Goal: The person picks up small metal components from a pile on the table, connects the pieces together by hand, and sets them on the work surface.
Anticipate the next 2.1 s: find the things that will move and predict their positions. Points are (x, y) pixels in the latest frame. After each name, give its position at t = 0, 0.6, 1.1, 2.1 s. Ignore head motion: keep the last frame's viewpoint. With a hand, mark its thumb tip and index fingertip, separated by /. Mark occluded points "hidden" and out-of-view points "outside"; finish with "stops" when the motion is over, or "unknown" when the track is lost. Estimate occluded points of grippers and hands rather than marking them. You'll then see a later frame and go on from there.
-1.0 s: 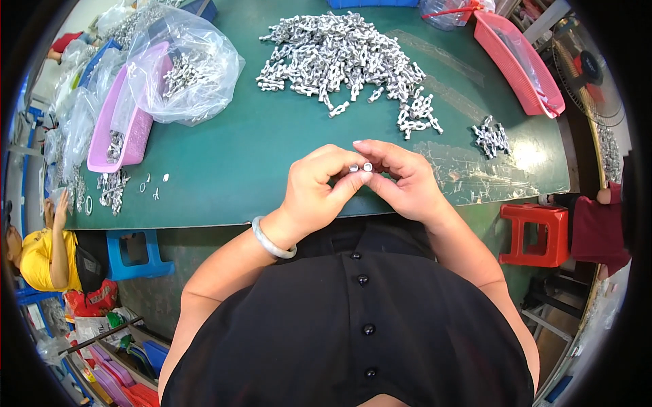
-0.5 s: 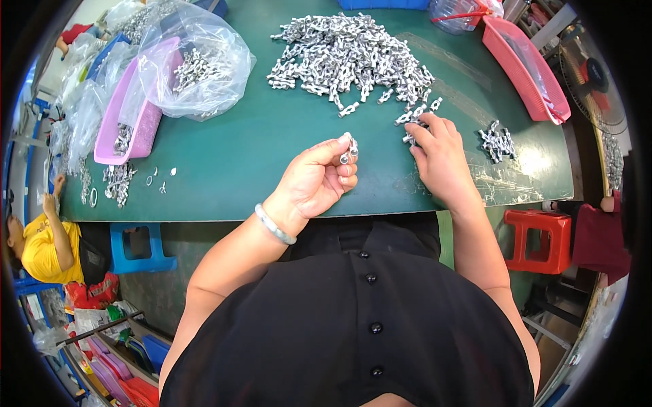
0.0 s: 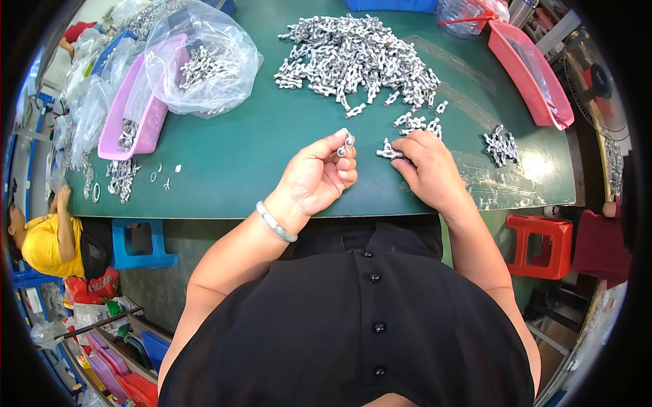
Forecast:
pair of small silver metal components: (392, 152) (396, 143) (380, 146) (382, 165)
left hand: (339, 131)/(347, 139) (231, 50)/(218, 42) (369, 132)/(372, 130) (374, 173)/(376, 160)
right hand: (399, 159)/(398, 149) (395, 147)/(392, 146) (387, 157)/(388, 142) (390, 167)/(397, 134)

